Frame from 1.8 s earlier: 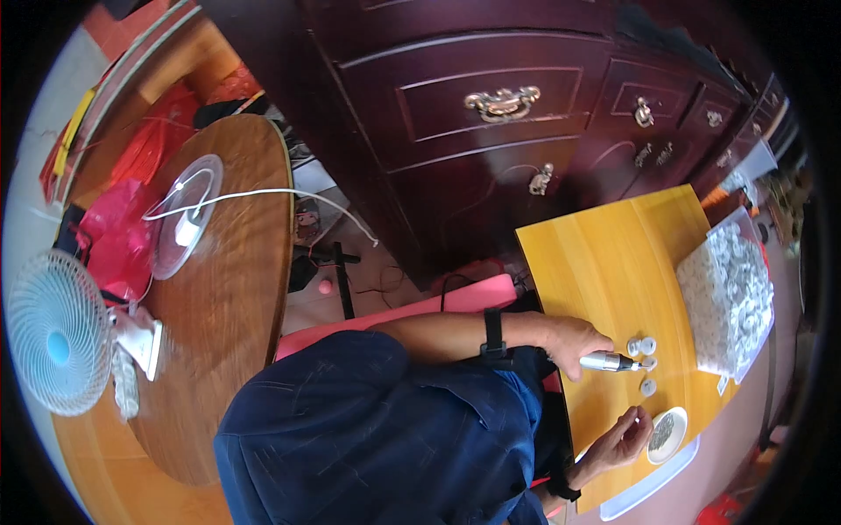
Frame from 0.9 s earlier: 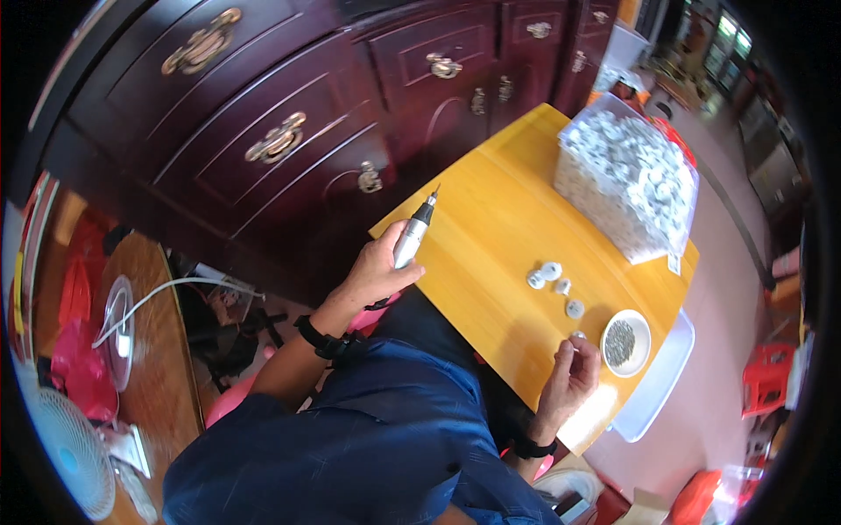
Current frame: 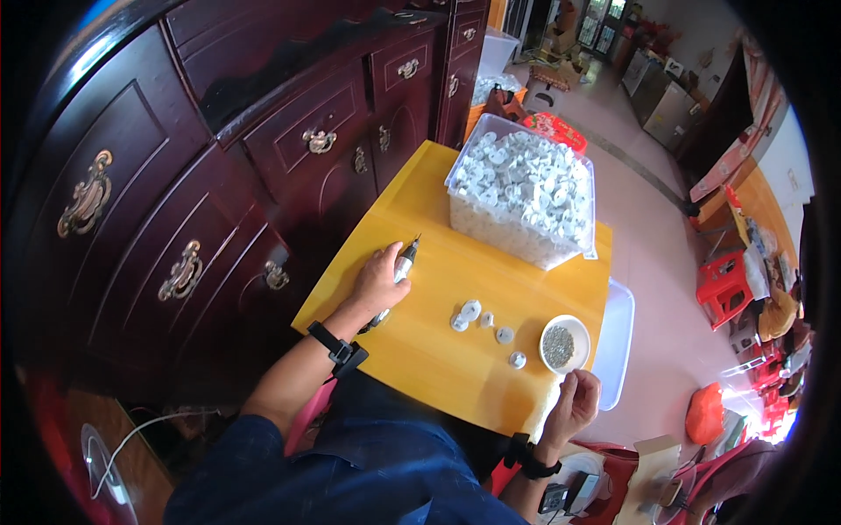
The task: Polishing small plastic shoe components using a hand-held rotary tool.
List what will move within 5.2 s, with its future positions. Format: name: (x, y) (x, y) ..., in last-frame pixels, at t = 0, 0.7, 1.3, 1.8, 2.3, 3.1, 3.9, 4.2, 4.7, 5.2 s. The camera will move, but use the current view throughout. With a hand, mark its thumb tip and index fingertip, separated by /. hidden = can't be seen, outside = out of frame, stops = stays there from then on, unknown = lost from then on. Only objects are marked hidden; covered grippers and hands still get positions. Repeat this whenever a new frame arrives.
pink plastic armchair: (310, 413) (310, 413) (310, 413) (310, 413) (310, 413) (310, 413) (412, 447) (409, 446) (408, 442) (420, 422)
left hand: (404, 279)/(397, 244) (358, 268)/(345, 241) (333, 280)/(328, 286) (338, 278)/(331, 286) (356, 259)/(345, 267) (312, 318)/(309, 307) (330, 440)/(317, 421) (326, 433)/(313, 417) (321, 433)/(316, 417) (318, 440)/(322, 411)
right hand: (572, 376)/(572, 377) (577, 392)/(569, 398) (575, 394)/(566, 403) (577, 389)/(567, 403) (585, 368)/(572, 378) (585, 411)/(583, 406) (523, 478)/(516, 477) (499, 489)/(510, 482) (506, 488)/(516, 483) (515, 500)/(522, 495)

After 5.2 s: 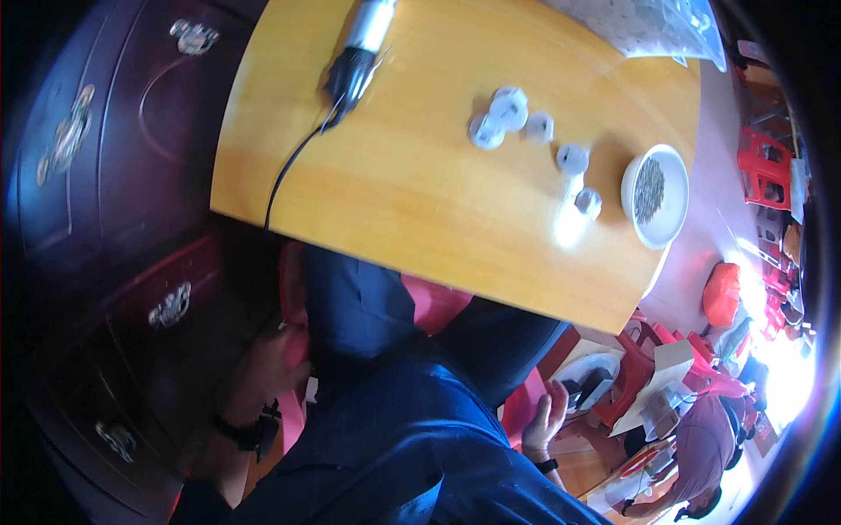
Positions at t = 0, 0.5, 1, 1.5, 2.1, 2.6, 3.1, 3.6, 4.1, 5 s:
silver and black rotary tool: (368, 29) (368, 29) (368, 29) (368, 29) (368, 29) (350, 15) (234, 127) (401, 207) (481, 236) (469, 237)
pink plastic armchair: (427, 308) (423, 342) (519, 392) (443, 279) (434, 297) stops
left hand: (307, 363)/(300, 320) (298, 355)/(300, 304) (293, 318)/(289, 285) (299, 284)/(284, 255) (323, 65)/(289, 12) (360, 49)/(348, 55) (263, 154)/(274, 98) (416, 266)/(432, 203) (474, 304)/(494, 250) (471, 308)/(484, 262)
right hand: (546, 394)/(553, 381) (525, 403)/(517, 410) (541, 385)/(533, 400) (563, 356)/(546, 365) (683, 179)/(682, 174) (618, 128)/(619, 125) (618, 142)/(620, 136) (637, 141)/(633, 131) (637, 142)/(640, 139) (640, 152)/(643, 145)

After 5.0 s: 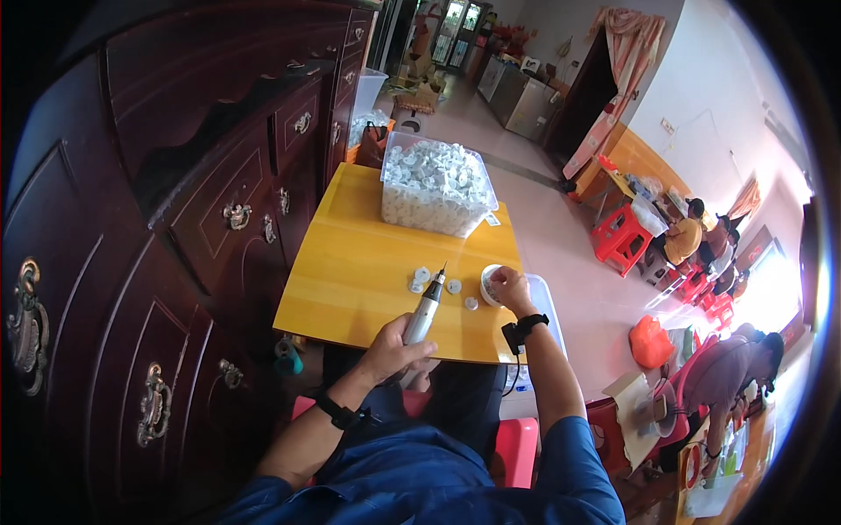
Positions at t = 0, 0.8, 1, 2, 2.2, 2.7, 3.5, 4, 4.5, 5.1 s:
silver and black rotary tool: (422, 318) (422, 316) (421, 317) (426, 319) (419, 313) (417, 313) (423, 316) (425, 315) (424, 314) (440, 333)
left hand: (435, 346)/(432, 330) (435, 343)/(432, 327) (435, 342)/(431, 327) (437, 344)/(431, 336) (433, 339)/(429, 325) (432, 338)/(429, 326) (436, 340)/(428, 331) (438, 340)/(431, 330) (437, 339)/(431, 328) (443, 361)/(441, 348)
right hand: (493, 282)/(493, 279) (489, 281)/(491, 278) (490, 280)/(492, 278) (455, 287)/(451, 295) (436, 309)/(433, 313) (438, 320)/(432, 326) (452, 328)/(447, 329) (446, 327)/(440, 331) (442, 338)/(437, 335) (469, 333)/(470, 329)

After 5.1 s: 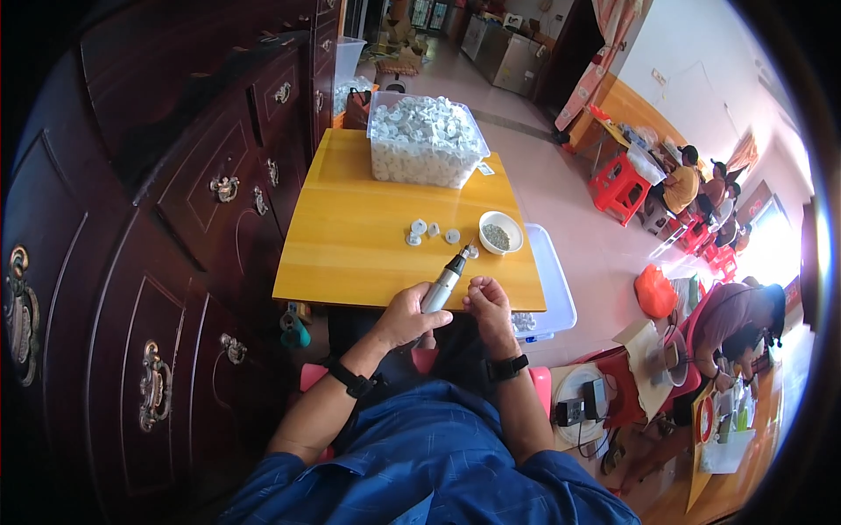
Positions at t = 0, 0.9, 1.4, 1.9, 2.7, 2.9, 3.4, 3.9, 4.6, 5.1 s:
silver and black rotary tool: (442, 289) (456, 319) (455, 319) (453, 316) (433, 290) (427, 284) (433, 288) (435, 294) (437, 304) (434, 298)
small white plastic shoe component: (472, 252) (472, 252) (472, 252) (472, 252) (472, 252) (471, 251) (474, 257) (477, 264) (475, 267) (502, 262)
left hand: (447, 317)/(445, 305) (451, 348)/(452, 315) (451, 346)/(452, 316) (451, 342)/(455, 316) (441, 314)/(431, 287) (434, 307)/(424, 286) (437, 313)/(429, 288) (439, 319)/(431, 295) (438, 328)/(434, 308) (438, 324)/(430, 301)
right hand: (473, 287)/(472, 283) (508, 282)/(506, 275) (506, 283)/(503, 275) (504, 279)/(502, 270) (485, 254)/(483, 249) (473, 261)/(476, 247) (468, 261)/(472, 253) (472, 261)/(469, 256) (472, 265)/(472, 257) (497, 265)/(504, 255)

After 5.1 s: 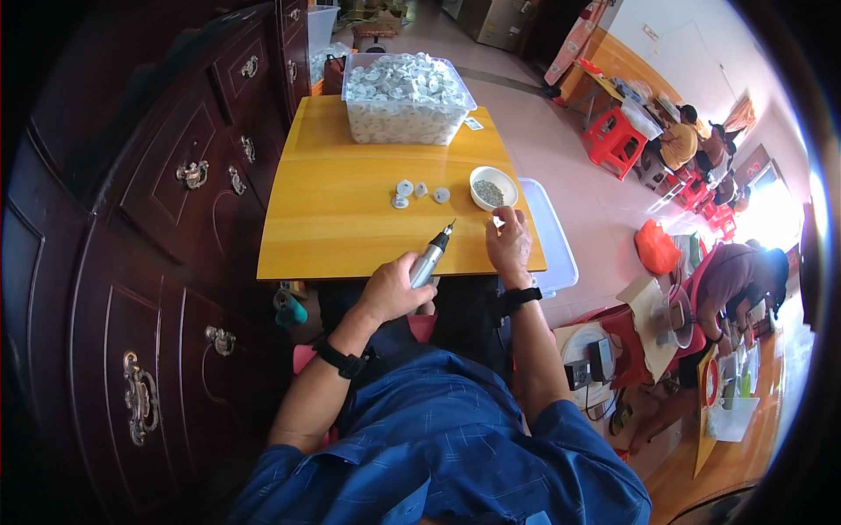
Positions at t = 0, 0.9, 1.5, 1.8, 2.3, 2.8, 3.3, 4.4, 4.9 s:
silver and black rotary tool: (427, 262) (400, 236) (426, 263) stops
small white plastic shoe component: (422, 190) (429, 192) (465, 223) (465, 229) (464, 227) (463, 227) (461, 230) (497, 232) (500, 233)
left hand: (433, 290)/(423, 266) (414, 259)/(399, 245) (430, 288)/(422, 271) (428, 294)/(423, 273) (428, 296)/(420, 273) (429, 295)/(420, 275) (429, 293)/(424, 279) stops
right hand: (493, 224)/(500, 213) (428, 194)/(427, 191) (462, 222)/(465, 214) (460, 231)/(460, 218) (459, 232)/(458, 216) (457, 232)/(458, 218) (455, 234)/(457, 224) (503, 233)/(508, 221) (491, 193)/(492, 190)

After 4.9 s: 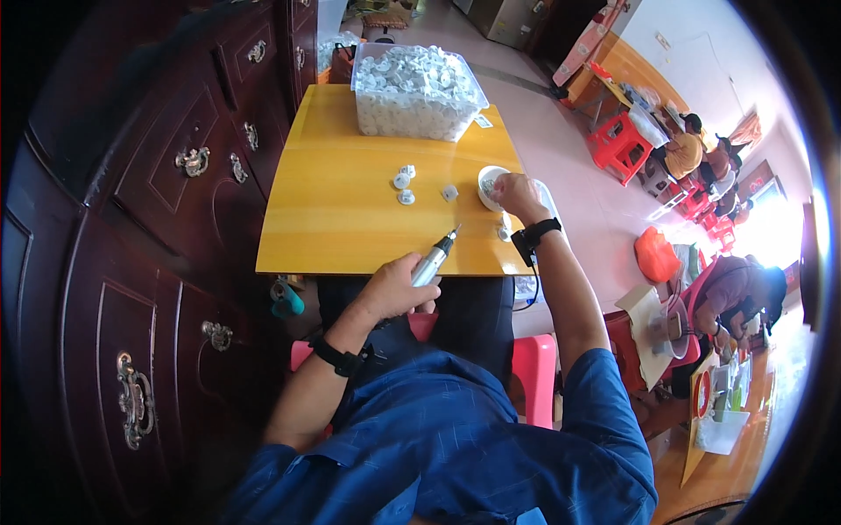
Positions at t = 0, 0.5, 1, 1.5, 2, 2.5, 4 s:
silver and black rotary tool: (431, 264) (431, 267) (430, 265) (432, 265) (433, 263) (434, 262) (402, 234)
left hand: (435, 290)/(429, 278) (435, 293)/(429, 278) (435, 292)/(429, 277) (436, 293)/(430, 279) (439, 291)/(432, 277) (438, 291)/(433, 274) (421, 259)/(407, 239)
right hand: (497, 193)/(497, 189) (498, 191)/(498, 189) (497, 189)/(499, 188) (497, 188)/(499, 197) (480, 197)/(478, 198) (471, 206)/(470, 203) (425, 197)/(430, 187)

